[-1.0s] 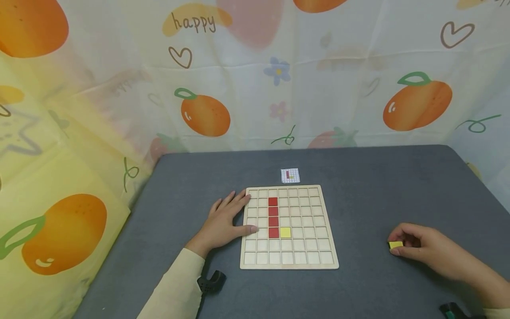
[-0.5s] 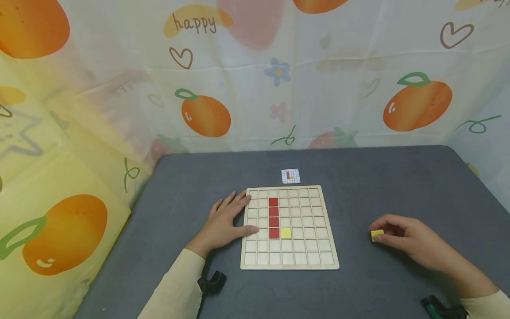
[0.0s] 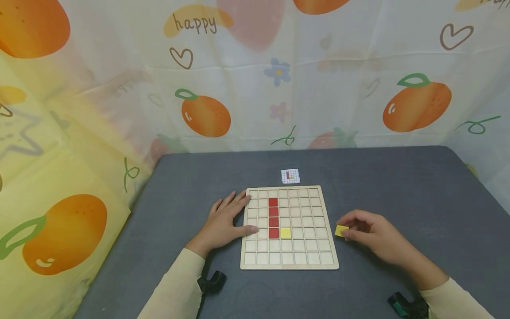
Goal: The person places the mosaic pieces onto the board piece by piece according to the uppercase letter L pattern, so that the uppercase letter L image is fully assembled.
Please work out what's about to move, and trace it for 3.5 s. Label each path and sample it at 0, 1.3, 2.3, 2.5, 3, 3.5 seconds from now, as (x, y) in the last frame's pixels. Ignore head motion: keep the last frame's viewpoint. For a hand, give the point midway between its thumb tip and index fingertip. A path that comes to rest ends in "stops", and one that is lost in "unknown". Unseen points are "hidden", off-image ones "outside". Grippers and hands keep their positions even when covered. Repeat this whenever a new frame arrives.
yellow square tile: (342, 230) (297, 233) stops
right hand: (335, 229) (294, 231) (332, 192) (344, 180) unknown

